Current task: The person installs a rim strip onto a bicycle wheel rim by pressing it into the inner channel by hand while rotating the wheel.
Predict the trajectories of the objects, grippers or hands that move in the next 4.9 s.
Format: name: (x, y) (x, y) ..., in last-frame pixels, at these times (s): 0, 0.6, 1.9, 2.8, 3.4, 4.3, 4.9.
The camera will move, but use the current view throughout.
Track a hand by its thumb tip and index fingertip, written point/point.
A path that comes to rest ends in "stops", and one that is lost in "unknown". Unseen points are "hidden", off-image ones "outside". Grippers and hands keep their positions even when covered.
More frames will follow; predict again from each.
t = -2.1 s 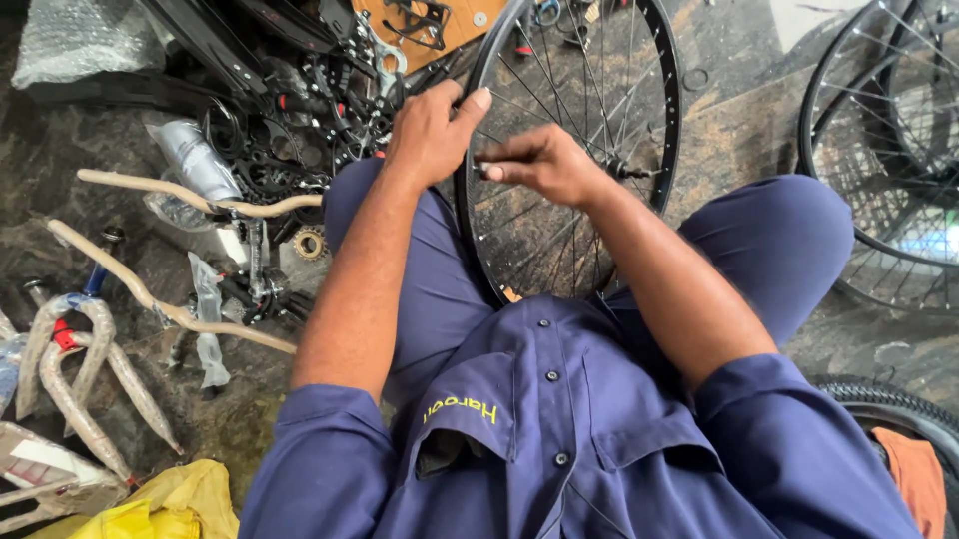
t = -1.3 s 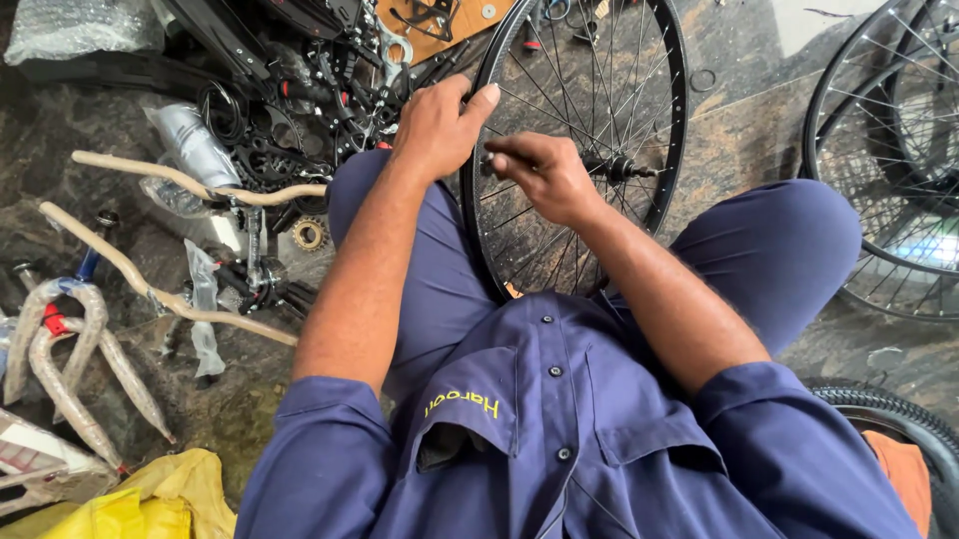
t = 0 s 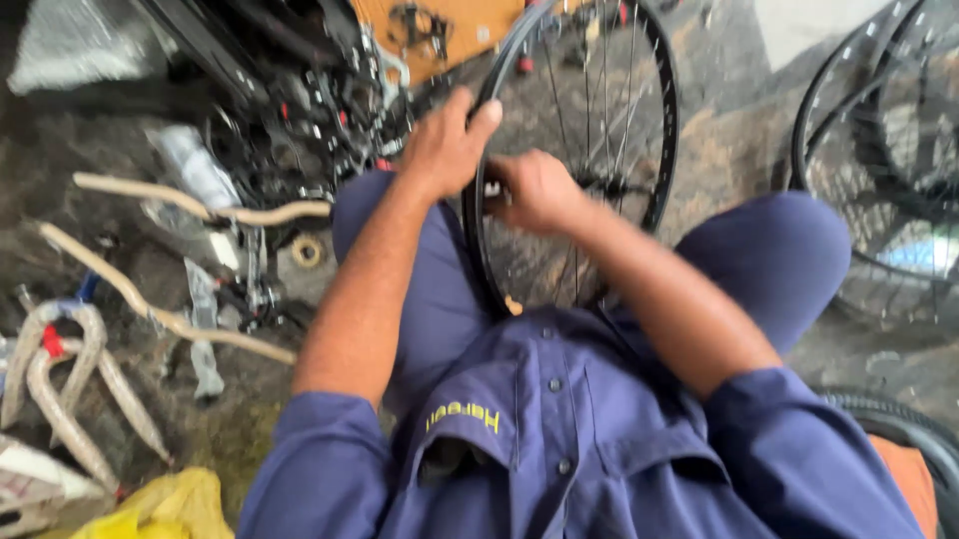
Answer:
small metal spoke wrench: (491, 189) (490, 189) (506, 184) (498, 186) (498, 186) (518, 198) (501, 188)
right hand: (484, 205)/(493, 186) (493, 201)/(483, 175) (496, 207)/(498, 172) (491, 210)/(492, 170) (489, 209)/(489, 169) (504, 207)/(505, 186) (489, 189)/(494, 176)

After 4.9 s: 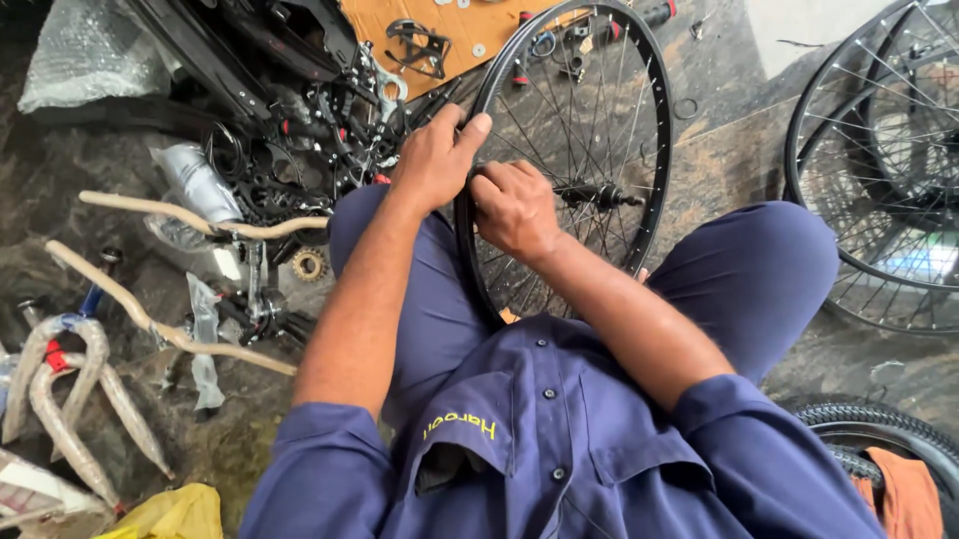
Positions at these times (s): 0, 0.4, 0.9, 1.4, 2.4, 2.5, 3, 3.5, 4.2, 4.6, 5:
small metal spoke wrench: (493, 204) (483, 198) (483, 204) (482, 203) hidden hidden (483, 205) (483, 210) (487, 212) (486, 234) (525, 177)
right hand: (481, 205)/(486, 192) (477, 214)/(486, 189) (473, 205)/(484, 188) (484, 215)/(481, 185) (481, 196)/(485, 192) (481, 200)/(482, 194) (488, 220)/(481, 192) (484, 215)/(486, 194) (478, 223)/(477, 193) (483, 224)/(481, 222) (522, 180)/(523, 171)

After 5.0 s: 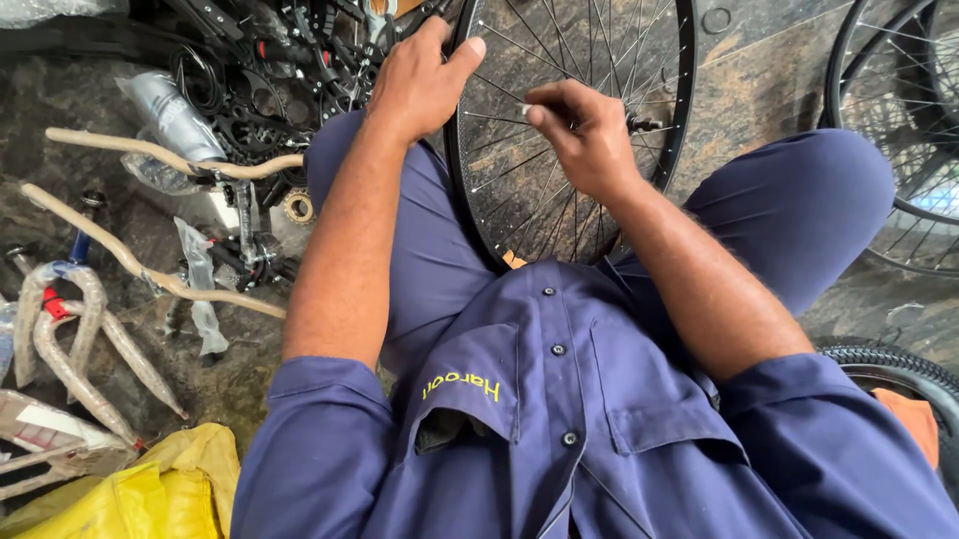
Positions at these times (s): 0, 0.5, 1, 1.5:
small metal spoke wrench: (527, 111) (477, 127) (482, 127) hidden
left hand: (477, 43)/(455, 43) (480, 37)/(448, 71) (477, 30)/(452, 66) (487, 35)/(460, 56)
right hand: (524, 114)/(525, 104) (476, 137)/(475, 110) (489, 139)/(486, 121) (484, 151)/(495, 132)

